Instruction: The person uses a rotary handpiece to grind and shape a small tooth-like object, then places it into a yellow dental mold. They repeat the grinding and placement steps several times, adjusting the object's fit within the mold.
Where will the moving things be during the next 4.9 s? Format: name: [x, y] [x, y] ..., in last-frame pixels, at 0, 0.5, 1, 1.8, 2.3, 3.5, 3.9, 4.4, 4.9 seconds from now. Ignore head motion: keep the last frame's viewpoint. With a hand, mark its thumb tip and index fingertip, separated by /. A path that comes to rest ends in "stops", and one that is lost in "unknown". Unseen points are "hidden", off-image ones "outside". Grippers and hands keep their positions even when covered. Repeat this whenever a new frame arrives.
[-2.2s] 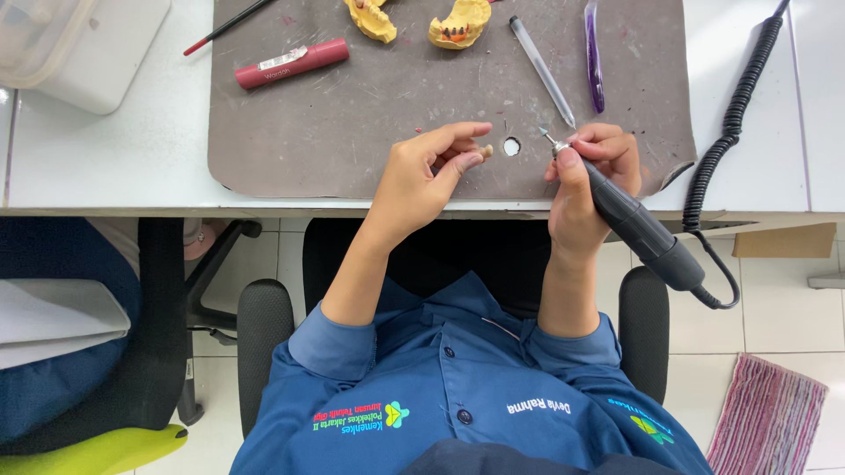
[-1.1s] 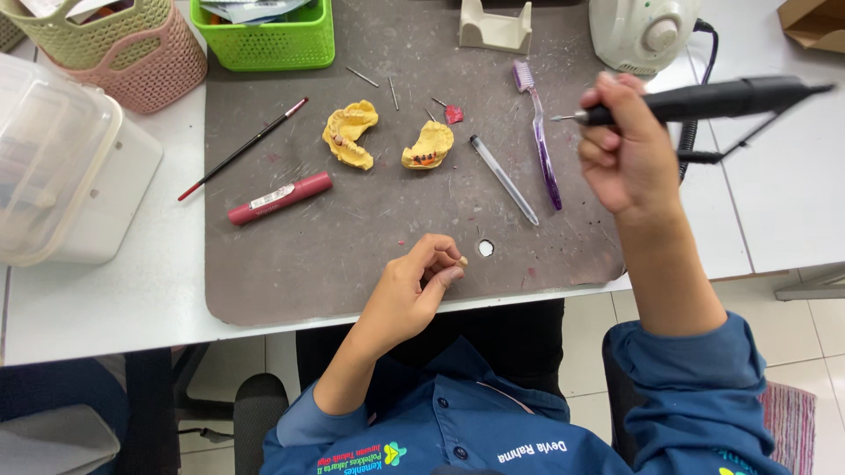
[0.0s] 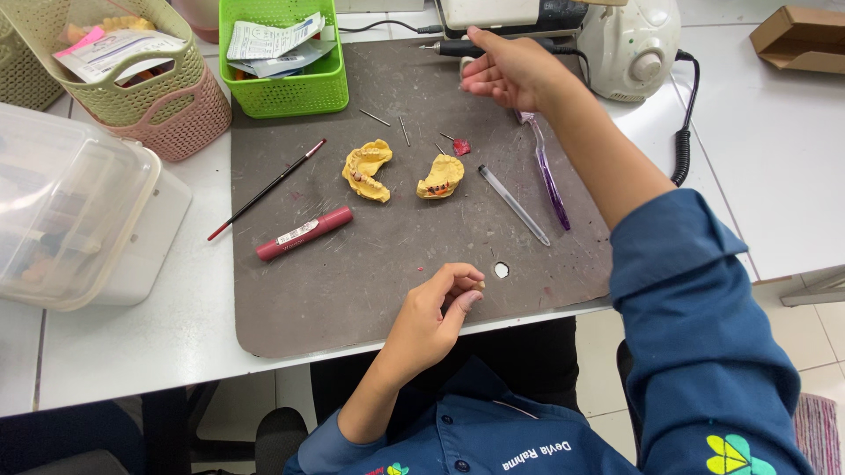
small tooth-like dental piece: [478, 285] [472, 290] [414, 231] hidden hidden hidden [449, 202] stops
smaller yellow dental mold: [441, 178] [441, 178] [441, 178] [446, 174] [448, 177] [455, 192] stops
left hand: [473, 296]/[478, 278] [467, 300]/[467, 276] [408, 243]/[410, 225] [431, 197]/[434, 178] [434, 202]/[436, 189] [438, 228]/[448, 197] [438, 225]/[448, 191] [441, 223]/[442, 187] [441, 224]/[444, 194]
right hand: [470, 31]/[468, 73] [635, 73]/[652, 91] [645, 78]/[663, 80] [633, 105]/[674, 78] [652, 105]/[688, 83] [470, 214]/[464, 193] stops

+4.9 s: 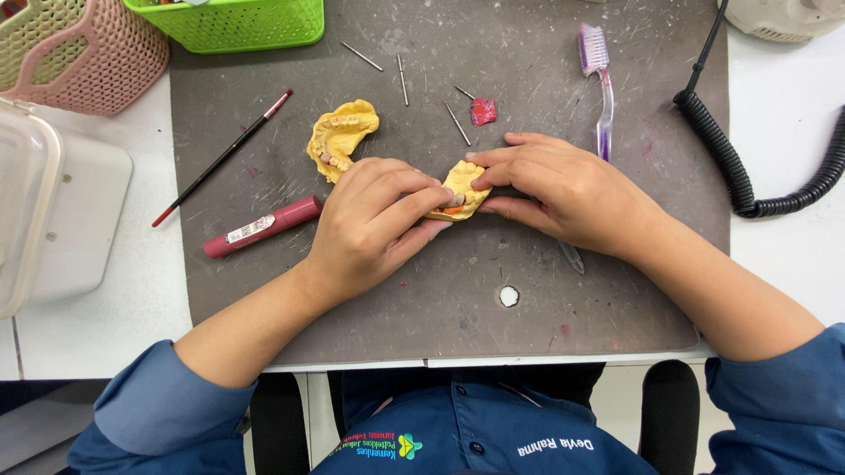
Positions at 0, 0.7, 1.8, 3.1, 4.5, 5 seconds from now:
small tooth-like dental piece: [453, 201] [423, 193] [433, 188] [442, 186] stops
smaller yellow dental mold: [458, 193] [441, 197] [423, 209] [433, 211] stops
red and blue articulating paper: [485, 112] [485, 112] [487, 98] [463, 177] [471, 195] [467, 171]
left hand: [440, 228]/[443, 196] [427, 198]/[410, 147] [412, 207]/[410, 145] [448, 198]/[434, 188] stops
right hand: [490, 211]/[482, 179] [498, 157]/[490, 118] [494, 111]/[489, 88] [480, 181]/[485, 164] [483, 210]/[490, 197] [478, 183]/[480, 174]

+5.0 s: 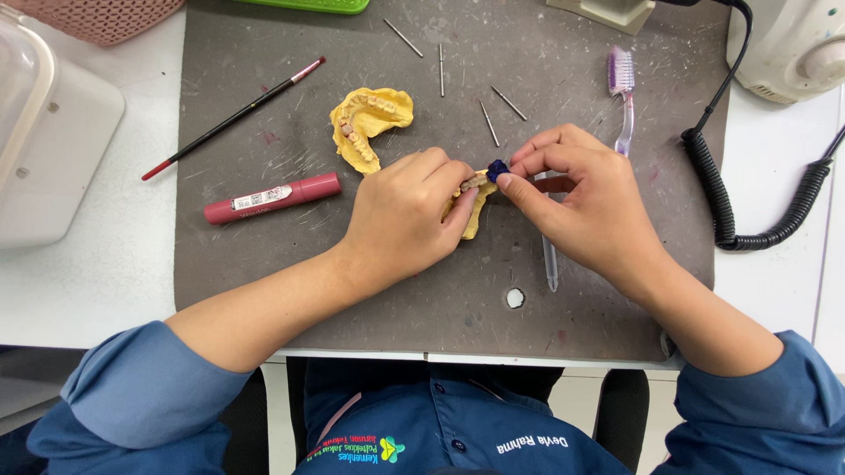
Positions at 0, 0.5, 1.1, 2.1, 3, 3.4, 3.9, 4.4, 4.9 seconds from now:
red and blue articulating paper: [496, 170] [494, 172] [494, 173] [516, 179] [500, 173] [498, 171] [493, 170] [516, 184] [500, 162]
left hand: [474, 191]/[464, 187] [478, 190]/[464, 185] [479, 191]/[468, 187] [479, 189]/[470, 179] [484, 190]/[473, 183] [484, 190]/[468, 185] [481, 182]/[468, 184] [480, 180]/[470, 178] [473, 183]/[479, 165]
right hand: [505, 183]/[507, 174] [499, 186]/[504, 177] [501, 188]/[504, 180] [524, 191]/[528, 179] [506, 187]/[510, 179] [505, 186]/[514, 178] [497, 186]/[501, 174] [529, 195]/[528, 179] [570, 146]/[572, 143]

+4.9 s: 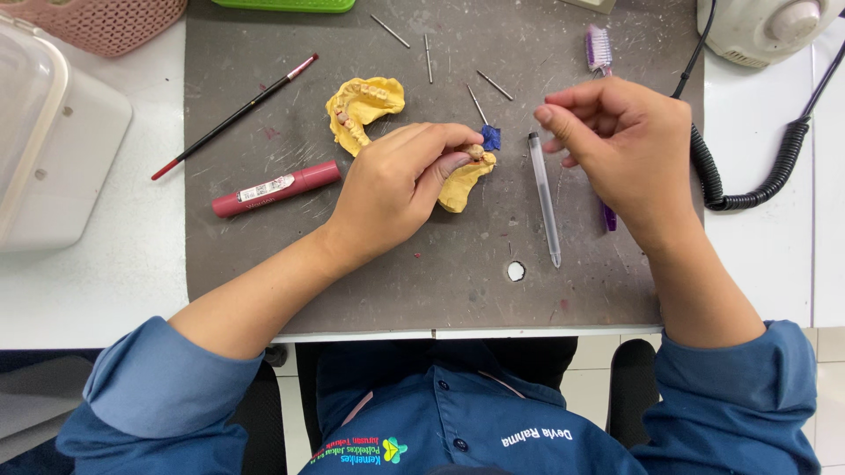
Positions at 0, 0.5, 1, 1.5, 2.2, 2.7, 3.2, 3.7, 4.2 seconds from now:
black rotary handpiece: hidden outside outside outside outside [836, 42] [825, 56] outside outside
small tooth-like dental piece: [473, 152] [479, 233] [468, 205] [485, 244] [491, 250] [501, 259] [487, 246] [484, 257] [485, 264]
left hand: [464, 156]/[469, 138] [463, 240]/[474, 227] [460, 214]/[465, 199] [476, 253]/[482, 241] [474, 264]/[485, 247] [481, 270]/[493, 255] [473, 257]/[481, 245] [472, 266]/[481, 253] [473, 272]/[479, 260]
right hand: [554, 115]/[555, 113] outside/[839, 14] [711, 24]/outside [834, 19]/[689, 16] outside outside/[796, 26] outside/[794, 44] [834, 33]/[819, 48] [826, 31]/[821, 45]

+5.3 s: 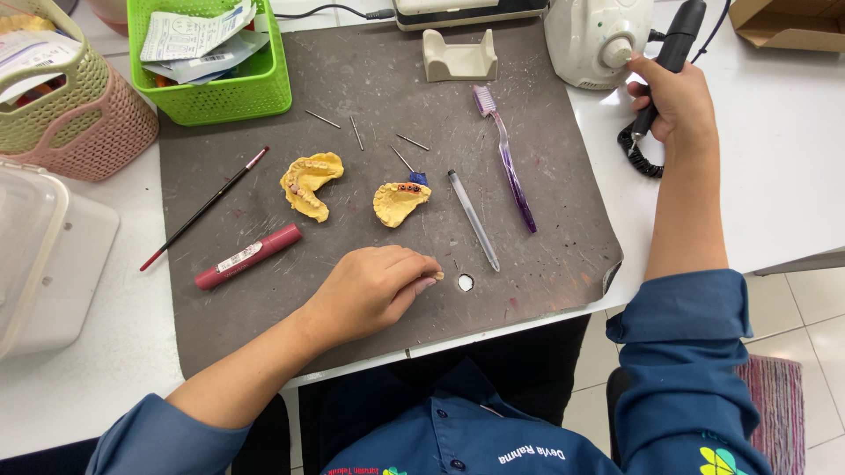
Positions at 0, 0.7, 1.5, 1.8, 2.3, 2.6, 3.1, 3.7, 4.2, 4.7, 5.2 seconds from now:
black rotary handpiece: [667, 69] [670, 204] [523, 356] [520, 350] [519, 350] [518, 355] [534, 344] [532, 344] [524, 351] stops
small tooth-like dental piece: [437, 274] [442, 260] [443, 289] [442, 288] [442, 287] [442, 287] [444, 290] stops
left hand: [429, 284]/[432, 272] [432, 270]/[447, 261] [434, 295]/[448, 282] [434, 295]/[446, 281] [434, 291]/[445, 279] [434, 293]/[446, 279] [435, 295]/[446, 279] [433, 297]/[440, 280] [432, 296]/[436, 280] [431, 295]/[438, 281] [436, 300]/[433, 287]
right hand: [632, 55]/[638, 62] [620, 205]/[635, 198] [462, 319]/[482, 301] [456, 314]/[475, 297] [456, 311]/[476, 294] [454, 312]/[474, 298] [474, 311]/[495, 291] [469, 311]/[487, 292] [458, 312]/[473, 297] [460, 310]/[476, 297] [461, 318]/[479, 300]

